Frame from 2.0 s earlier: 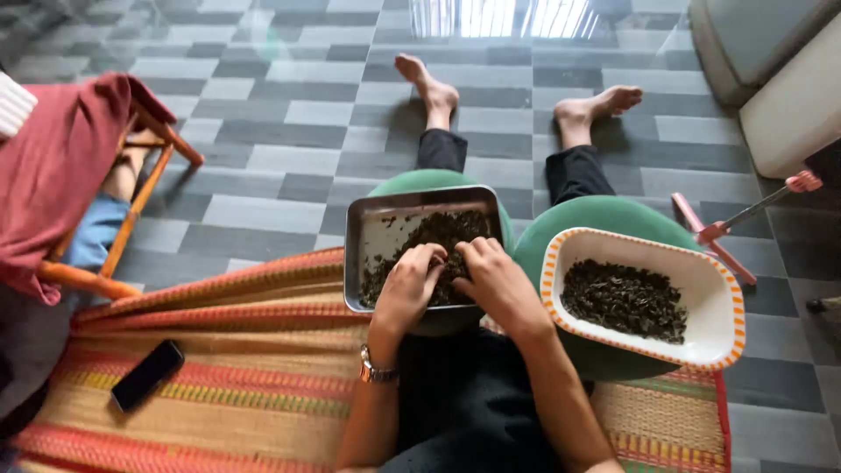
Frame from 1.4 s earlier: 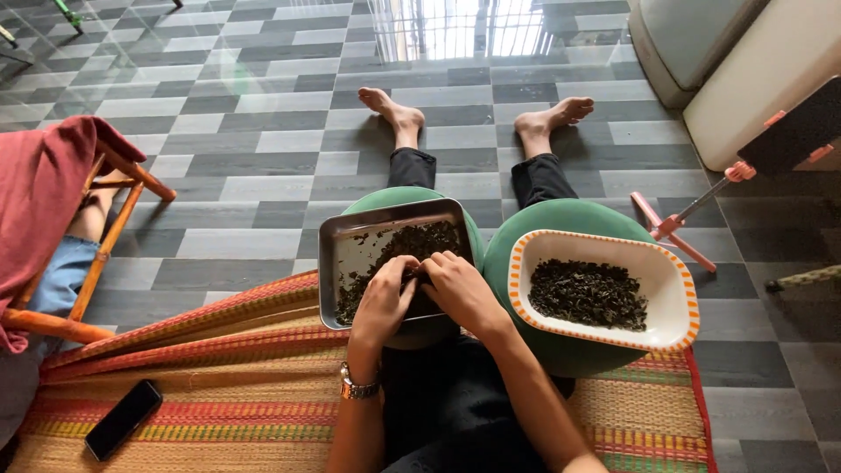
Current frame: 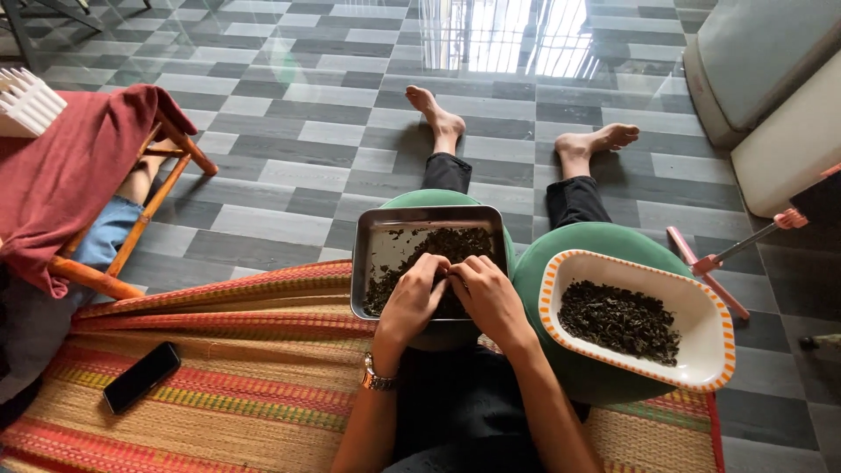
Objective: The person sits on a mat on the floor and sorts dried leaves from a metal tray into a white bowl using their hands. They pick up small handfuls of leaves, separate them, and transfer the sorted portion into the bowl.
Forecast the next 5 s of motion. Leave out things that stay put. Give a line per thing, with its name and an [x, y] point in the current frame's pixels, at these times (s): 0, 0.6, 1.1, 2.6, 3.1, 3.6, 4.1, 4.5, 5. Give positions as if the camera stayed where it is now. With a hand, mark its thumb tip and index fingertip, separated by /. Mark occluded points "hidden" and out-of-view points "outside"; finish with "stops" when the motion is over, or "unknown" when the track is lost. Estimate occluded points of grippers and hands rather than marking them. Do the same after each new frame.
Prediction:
left hand: [447, 282]/[451, 270] [446, 285]/[451, 266] [446, 283]/[442, 266] [447, 281]/[448, 275] [449, 283]/[444, 280] [441, 287]/[435, 281] [444, 287]/[444, 274] stops
right hand: [451, 279]/[450, 274] [455, 279]/[451, 278] [454, 286]/[457, 262] [450, 285]/[452, 278] [461, 288]/[463, 283] [456, 291]/[463, 284] [447, 290]/[458, 285] [450, 284]/[456, 283] [449, 296]/[450, 275]

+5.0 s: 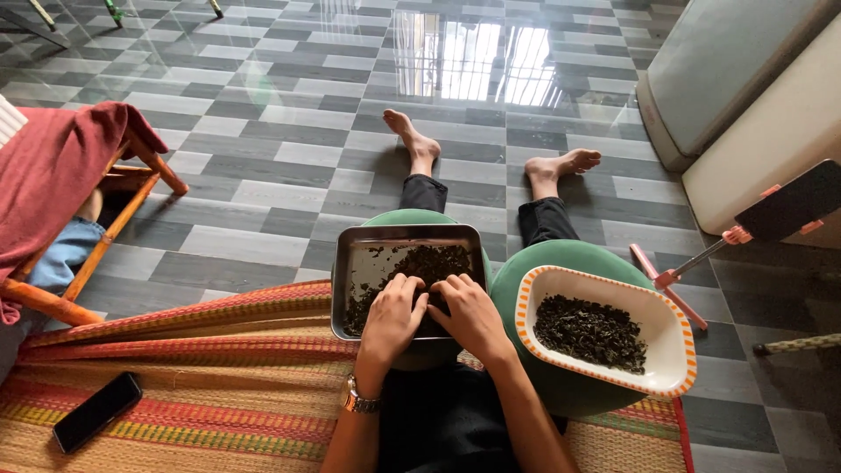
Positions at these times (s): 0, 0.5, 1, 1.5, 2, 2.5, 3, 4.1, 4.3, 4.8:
left hand: [426, 294]/[423, 287] [426, 297]/[428, 283] [427, 298]/[426, 290] [425, 295]/[426, 290] [424, 311]/[409, 299] [420, 318]/[411, 297] [418, 313]/[419, 295] stops

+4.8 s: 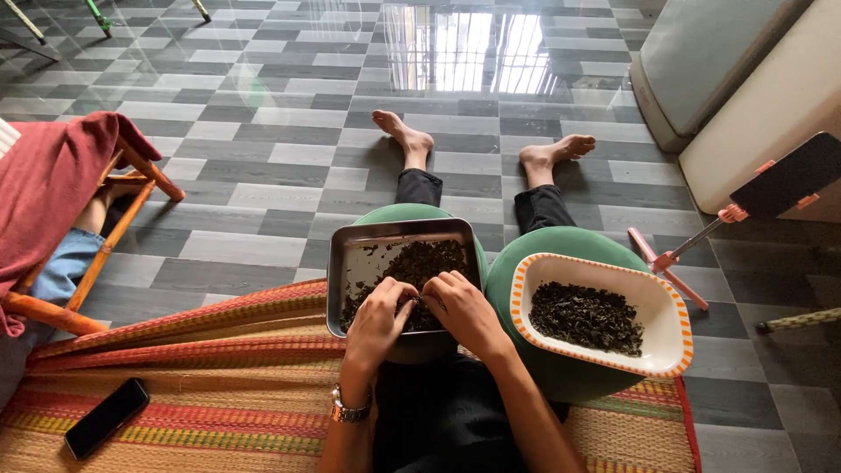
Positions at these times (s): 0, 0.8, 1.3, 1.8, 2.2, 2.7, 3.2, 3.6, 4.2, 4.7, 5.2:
right hand: [426, 301]/[430, 298] [427, 310]/[432, 297] [387, 302]/[392, 309] [306, 440]/[298, 434] [306, 424]/[305, 414] [316, 434]/[317, 424] [316, 435]/[319, 428] [303, 418]/[298, 402] [427, 322]/[426, 289] [425, 301]/[420, 291] [424, 305]/[421, 297]

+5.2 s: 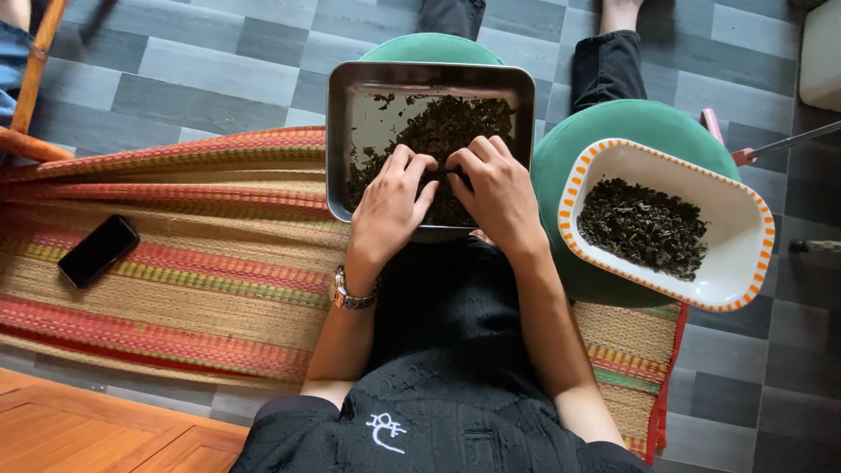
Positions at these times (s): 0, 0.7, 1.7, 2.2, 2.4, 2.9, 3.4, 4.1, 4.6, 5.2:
small dried leaf sprig: hidden hidden [442, 167] [445, 168] [462, 164] [462, 164] hidden hidden hidden hidden
right hand: [453, 177]/[452, 167] [456, 165]/[456, 161] [450, 173]/[451, 167] [456, 171]/[456, 163] [469, 162]/[470, 159] [473, 160]/[472, 158] [601, 177]/[602, 165] [480, 208]/[478, 200] [462, 199]/[464, 191] [462, 187]/[462, 186]

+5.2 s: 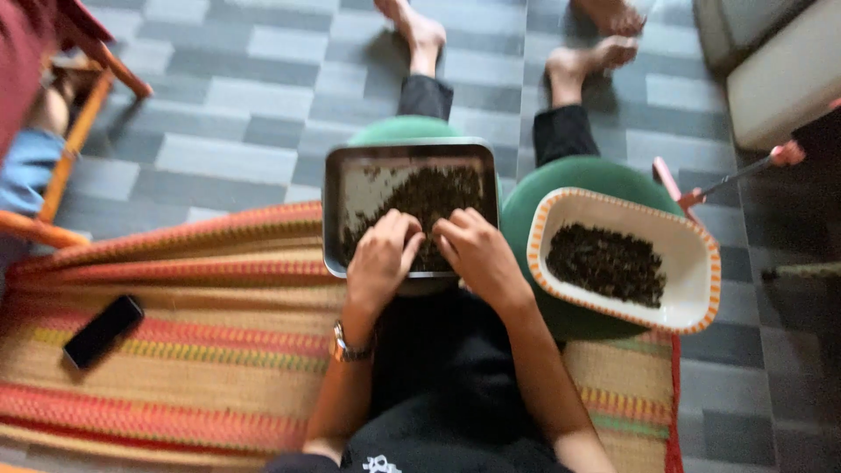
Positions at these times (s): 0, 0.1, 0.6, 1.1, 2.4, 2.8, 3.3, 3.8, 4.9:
pinch of dried leaves: hidden [434, 231] [491, 224] [623, 237] hidden hidden hidden hidden hidden
left hand: [423, 237]/[418, 234] [425, 240]/[418, 235] [422, 239]/[416, 236] [424, 239]/[417, 238] [425, 244]/[416, 208] [421, 241]/[419, 214] stops
right hand: [442, 241]/[442, 239] [441, 241]/[444, 240] [492, 224]/[494, 228] [627, 242]/[630, 243] [449, 245]/[445, 216] [438, 239]/[434, 220] [434, 231]/[433, 221] [437, 231]/[435, 220] [434, 235]/[428, 225]

